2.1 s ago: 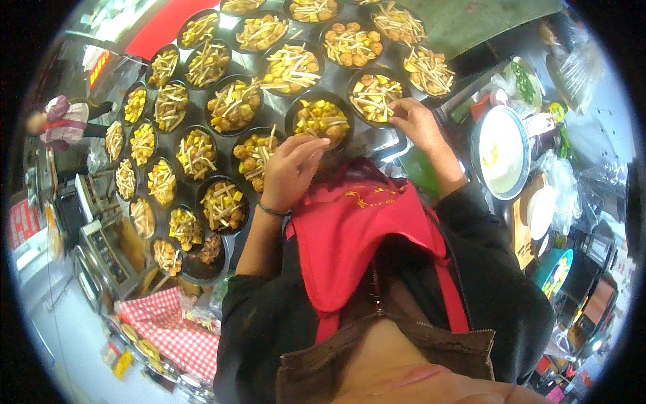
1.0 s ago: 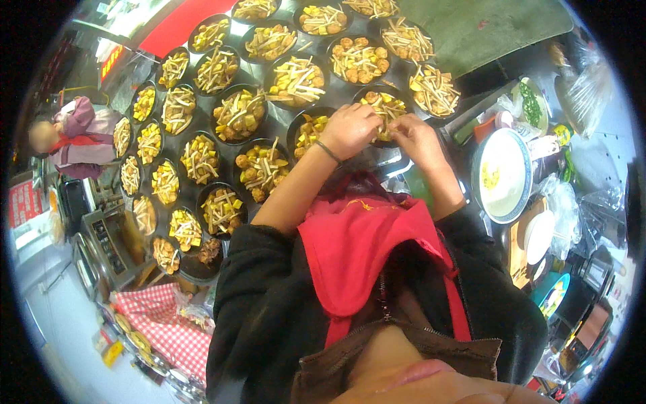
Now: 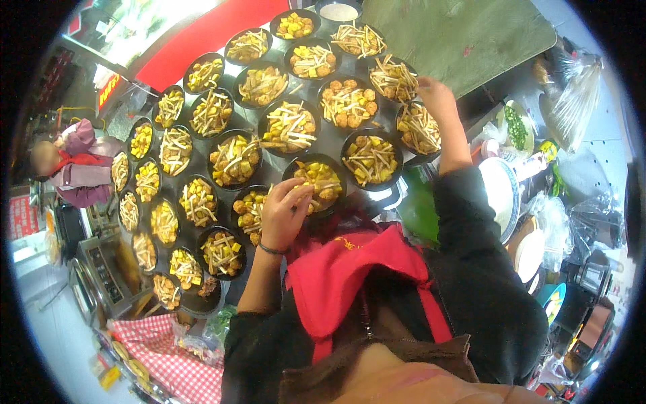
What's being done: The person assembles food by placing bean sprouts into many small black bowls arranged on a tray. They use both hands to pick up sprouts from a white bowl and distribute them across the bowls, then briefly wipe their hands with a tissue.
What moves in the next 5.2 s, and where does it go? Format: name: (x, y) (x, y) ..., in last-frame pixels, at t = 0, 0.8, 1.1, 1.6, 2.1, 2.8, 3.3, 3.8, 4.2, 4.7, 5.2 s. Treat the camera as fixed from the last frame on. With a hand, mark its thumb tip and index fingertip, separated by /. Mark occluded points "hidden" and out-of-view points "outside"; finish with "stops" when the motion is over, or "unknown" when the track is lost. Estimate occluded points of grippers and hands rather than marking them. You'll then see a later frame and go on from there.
left hand: (309, 197)/(311, 187) (309, 203)/(312, 193) (307, 207)/(310, 198) (301, 210)/(303, 201) (296, 218)/(297, 207) (289, 222)/(291, 210) (287, 223)/(291, 212) (287, 218)/(289, 208) (298, 216)/(302, 203) (299, 219)/(303, 207) (294, 219)/(296, 208)
right hand: (417, 89)/(419, 81) (396, 59)/(400, 58) (336, 46)/(341, 43) (330, 46)/(334, 46) (320, 22)/(322, 20) (297, 36)/(297, 33) (296, 39)/(301, 36) (369, 28)/(372, 26) (334, 39)/(331, 25) (325, 51)/(327, 46) (312, 63)/(312, 59)

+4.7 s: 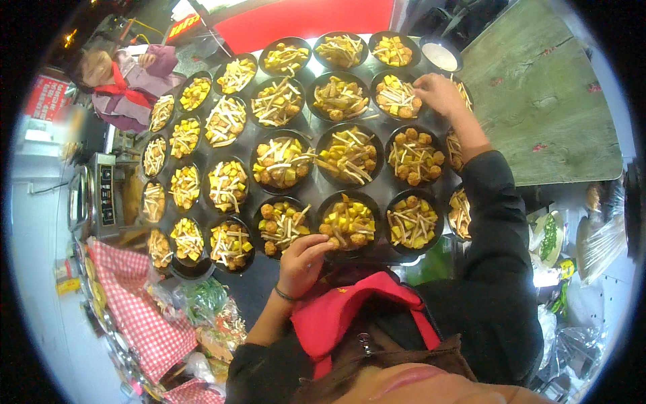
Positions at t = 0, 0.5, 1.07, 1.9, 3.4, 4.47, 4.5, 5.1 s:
left hand: (321, 251)/(332, 243) (317, 248)/(324, 241) (309, 243)/(315, 234) (308, 238)/(315, 230) (313, 242)/(322, 231) (315, 245)/(318, 235) (314, 246)/(317, 236) (285, 257)/(291, 254)
right hand: (415, 92)/(418, 87) (397, 97)/(399, 92) (407, 74)/(408, 74) (403, 41)/(406, 43) (331, 84)/(336, 82) (397, 70)/(395, 62) (396, 75)/(393, 66) (437, 229)/(437, 217)

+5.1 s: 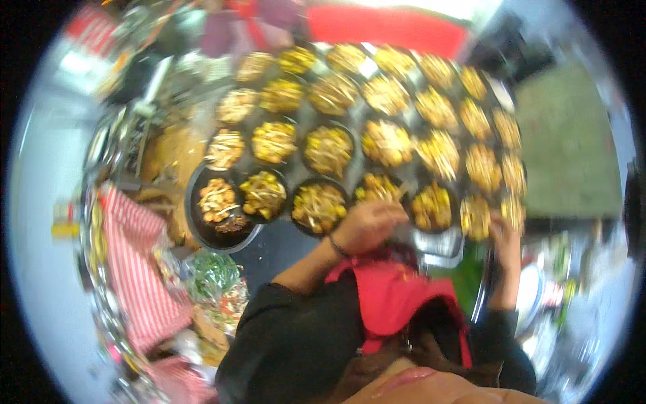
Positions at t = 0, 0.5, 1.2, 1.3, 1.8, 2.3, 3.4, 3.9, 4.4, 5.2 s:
left hand: (393, 222)/(402, 219) (381, 227)/(389, 220) (395, 246)/(403, 237) (392, 248)/(401, 239) (382, 256)/(388, 247) (393, 253)/(399, 246) (404, 248)/(413, 240) (393, 255)/(402, 246) (396, 255)/(405, 248) (401, 255)/(404, 249)
right hand: (493, 226)/(493, 216) (469, 256)/(473, 248) (467, 211)/(468, 205) (453, 188)/(455, 182) (415, 148)/(424, 145) (439, 142)/(445, 140) (522, 232)/(527, 225) (499, 222)/(501, 215) (510, 193)/(515, 188) (514, 196)/(518, 192)

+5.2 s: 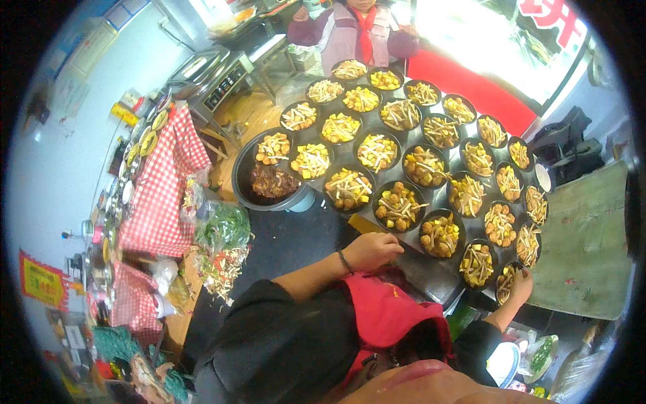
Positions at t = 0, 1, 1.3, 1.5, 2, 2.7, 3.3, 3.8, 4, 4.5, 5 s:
left hand: (395, 256)/(400, 251) (221, 111)/(235, 115) (181, 101)/(190, 98) (186, 101)/(196, 96) (199, 86)/(209, 82) (258, 117)/(268, 110) (263, 130)/(269, 124) (272, 139)/(278, 134) (271, 143)/(276, 137) (276, 145)/(280, 139) (279, 146)/(284, 140)
right hand: (519, 271)/(524, 271) (436, 240)/(439, 245) (429, 222)/(435, 225) (425, 220)/(430, 221) (414, 215)/(418, 214) (406, 213)/(410, 210) (391, 215)/(397, 211) (399, 148)/(406, 143) (410, 122)/(417, 121) (406, 120)/(412, 118) (399, 108)/(404, 109)

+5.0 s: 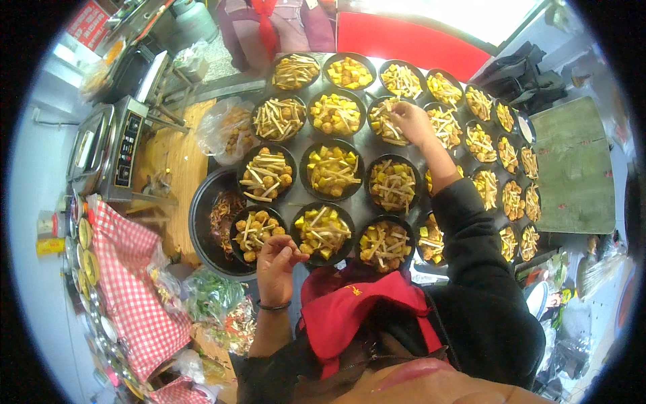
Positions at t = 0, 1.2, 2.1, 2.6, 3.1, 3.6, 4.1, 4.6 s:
left hand: (287, 249)/(287, 237) (286, 244)/(285, 233) (283, 240)/(283, 229) (280, 241)/(281, 231) (274, 241)/(274, 233) (284, 236)/(284, 226) (277, 242)/(277, 233) (267, 235)/(268, 227)
right hand: (391, 113)/(393, 110) (399, 120)/(407, 102) (407, 121)/(409, 110) (411, 91)/(410, 85) (361, 64)/(359, 59) (371, 83)/(367, 77) (313, 66)/(312, 58) (302, 68)/(305, 60)

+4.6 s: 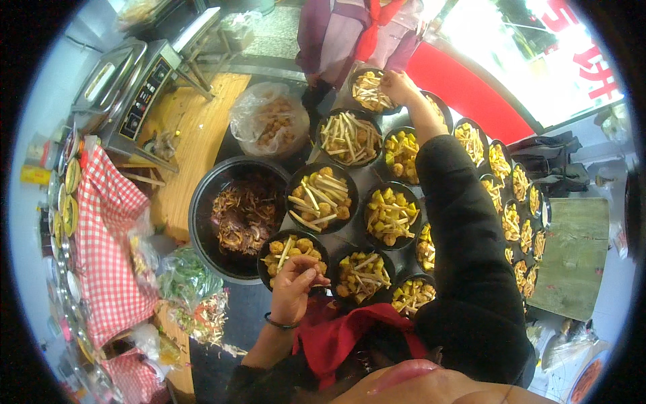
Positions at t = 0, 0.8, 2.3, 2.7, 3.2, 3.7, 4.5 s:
pale food strip: (321, 286) (323, 284) (337, 290) (327, 291) (320, 291) (329, 291) (319, 289)
small bunch of pale food strips: (378, 89) (437, 88) (422, 146) (429, 140) (463, 224) (424, 182) hidden
left hand: (311, 270)/(313, 261) (316, 268)/(317, 258) (326, 285)/(328, 277) (317, 286)/(320, 276) (291, 286)/(294, 273) (314, 290)/(318, 280) (298, 280)/(301, 269)
right hand: (380, 87)/(384, 79) (434, 88)/(435, 89) (418, 152)/(420, 146) (434, 147)/(436, 143) (466, 213)/(464, 211) (422, 189)/(422, 183) (411, 211)/(416, 204)

